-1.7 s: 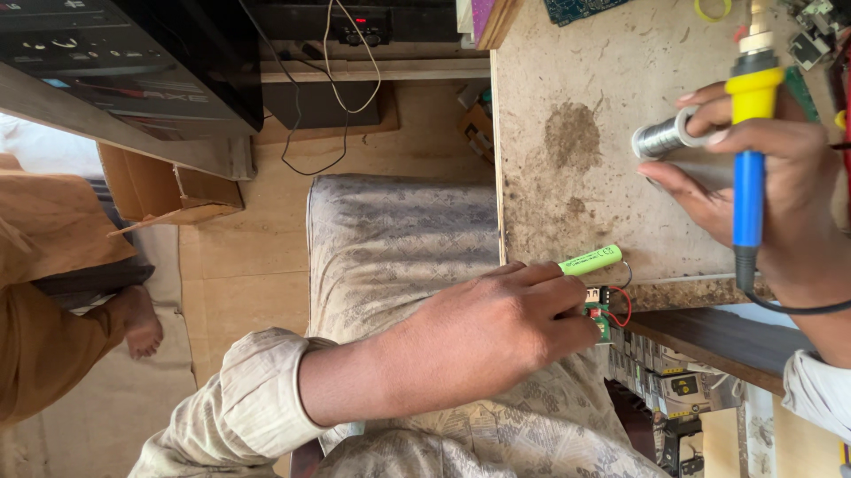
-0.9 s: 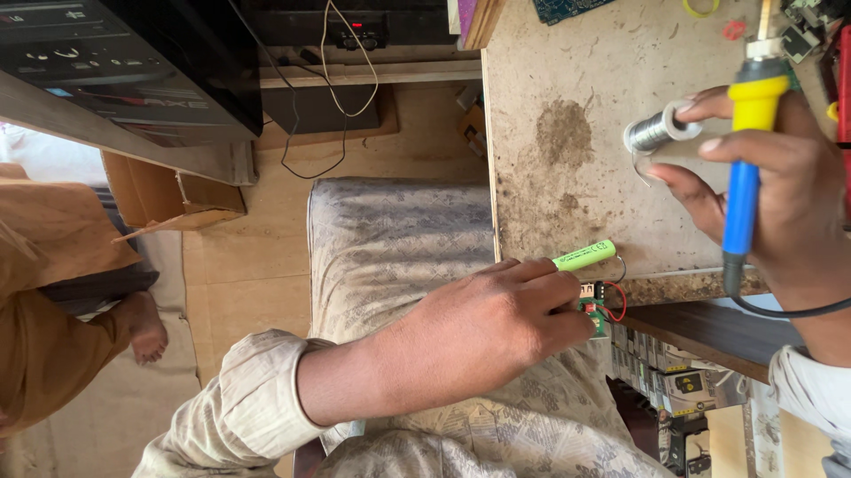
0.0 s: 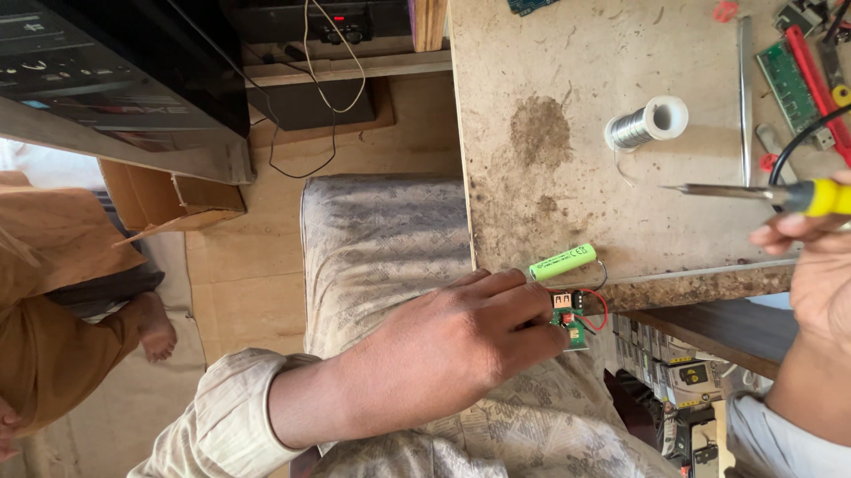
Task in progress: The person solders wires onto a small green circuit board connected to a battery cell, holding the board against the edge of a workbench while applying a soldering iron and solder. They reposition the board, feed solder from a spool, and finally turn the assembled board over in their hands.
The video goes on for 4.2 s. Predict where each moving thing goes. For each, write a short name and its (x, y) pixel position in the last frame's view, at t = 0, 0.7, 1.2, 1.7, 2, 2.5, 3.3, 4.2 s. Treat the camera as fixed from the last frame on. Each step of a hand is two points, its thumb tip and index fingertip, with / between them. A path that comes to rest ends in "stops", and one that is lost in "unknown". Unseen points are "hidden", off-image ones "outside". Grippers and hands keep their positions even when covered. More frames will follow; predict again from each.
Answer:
blue and yellow soldering iron: (814, 198) (777, 186) (808, 188) (817, 278) (797, 325) (805, 432) (681, 351) (677, 352)
left hand: (521, 361)/(546, 345) (520, 361)/(548, 343) (521, 360)/(549, 342) (525, 360)/(550, 339) (522, 358)/(547, 338) (526, 363)/(548, 338) (511, 336)/(559, 324) (518, 341)/(553, 329)
right hand: outside/(817, 213) (823, 197)/(797, 196) outside/(816, 200) (838, 302)/(828, 331) (850, 368)/(806, 378) outside/(750, 416) (657, 372)/(620, 316) (627, 380)/(597, 343)

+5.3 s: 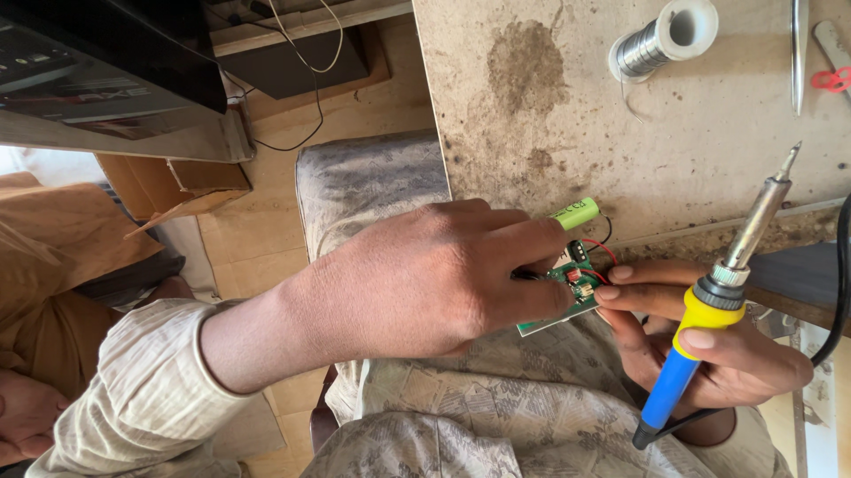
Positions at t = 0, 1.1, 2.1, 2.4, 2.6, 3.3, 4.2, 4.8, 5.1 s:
blue and yellow soldering iron: (713, 307) (712, 310) (793, 398) (819, 427) (775, 450) (716, 423) (712, 419) (711, 420) (748, 441)
green circuit board with wired battery cell: (570, 279) (573, 281) (586, 274) (586, 272) (585, 265) stops
left hand: (514, 313)/(562, 296) (544, 317)/(585, 289) (526, 297)/(552, 278) (532, 296)/(577, 266) (531, 296)/(573, 271) (533, 297)/(569, 270) (535, 294)/(563, 272) (539, 284)/(569, 266) (543, 286)/(575, 264)
right hand: (666, 331)/(650, 285) (663, 341)/(621, 303) outside/(825, 376) (848, 447)/(825, 400) (775, 433)/(779, 411) (733, 448)/(732, 405) (744, 434)/(744, 401) (698, 434)/(728, 413) (765, 445)/(758, 406)

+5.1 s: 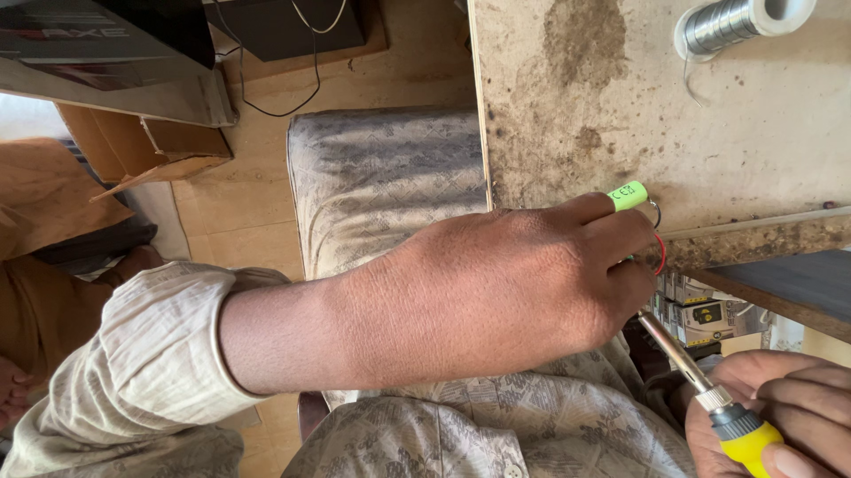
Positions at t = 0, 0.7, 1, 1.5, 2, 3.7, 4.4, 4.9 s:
blue and yellow soldering iron: (747, 439) (746, 437) (737, 426) (733, 423) (744, 430) hidden (765, 443) (782, 448)
left hand: (579, 281)/(618, 259) (580, 284)/(624, 259) (586, 287)/(617, 264) (574, 293)/(608, 273) (581, 289)/(619, 265) (574, 287)/(616, 266) (579, 285)/(617, 264) (582, 296)/(641, 260)
right hand: (764, 444)/(760, 406) (755, 429)/(756, 401) (721, 449)/(738, 413) outside/(772, 439) (734, 431)/(730, 409) unknown

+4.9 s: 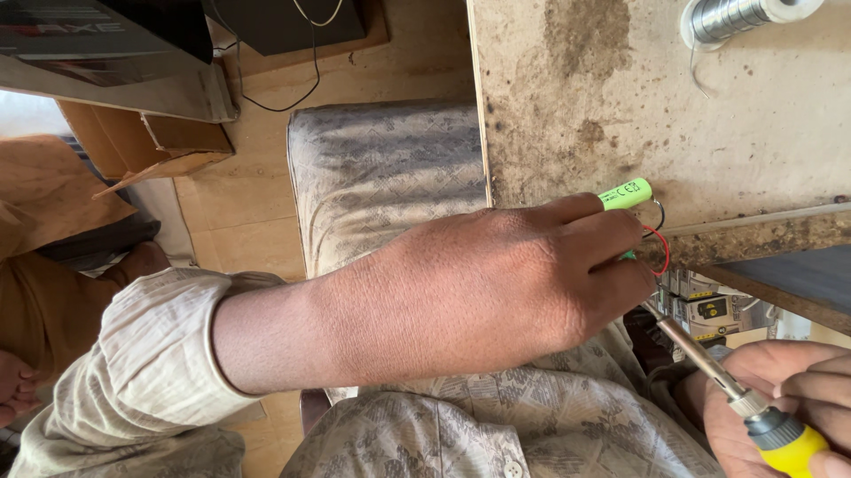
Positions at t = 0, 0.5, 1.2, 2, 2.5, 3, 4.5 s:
blue and yellow soldering iron: (786, 445) (774, 437) (755, 425) (734, 424) (733, 427) (755, 444) (819, 426)
green circuit board with wired battery cell: (628, 256) (629, 257) (628, 255) (628, 255) (626, 256) (628, 255) (621, 280)
left hand: (584, 293)/(643, 256) (579, 289)/(627, 265) (581, 287)/(623, 271) (580, 291)/(627, 270) (579, 289)/(632, 262) (584, 289)/(633, 259) (574, 320)/(620, 269)

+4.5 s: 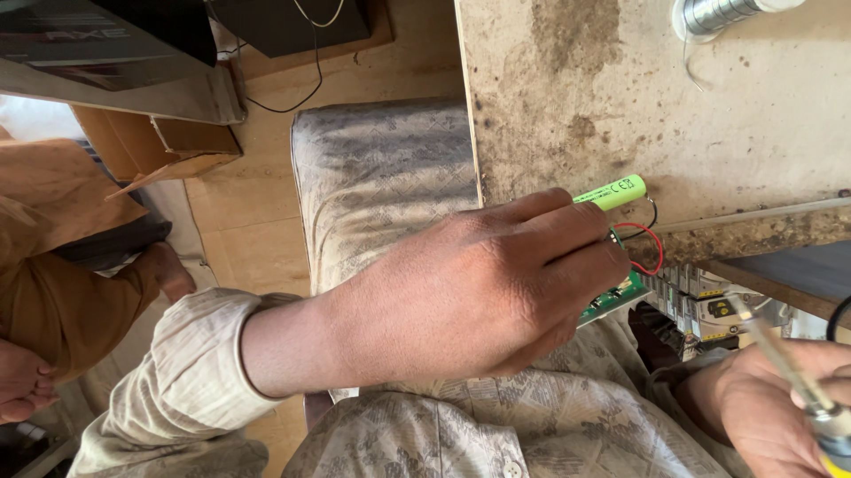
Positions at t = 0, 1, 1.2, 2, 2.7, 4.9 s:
blue and yellow soldering iron: (830, 428) (785, 314) (776, 314) (758, 309) (738, 306) hidden
green circuit board with wired battery cell: (613, 279) (603, 273) (601, 271) (605, 259) (604, 259) (614, 214)
left hand: (567, 320)/(612, 268) (579, 299)/(603, 271) (576, 304)/(603, 276) (584, 318)/(608, 281) (602, 299)/(610, 278) (588, 229)/(606, 190)
right hand: outside/(804, 430) (719, 339)/(649, 278) (710, 339)/(645, 275) (698, 330)/(628, 275) (690, 328)/(629, 277) unknown

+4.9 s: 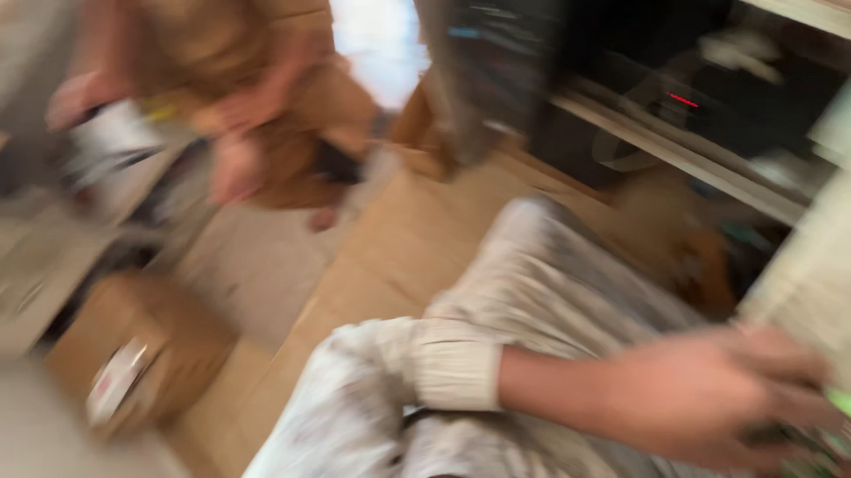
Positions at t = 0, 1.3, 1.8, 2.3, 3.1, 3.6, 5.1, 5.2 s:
green circuit board with wired battery cell: (818, 449) outside outside outside outside outside outside outside
left hand: (780, 442)/(824, 426) outside outside outside outside outside stops

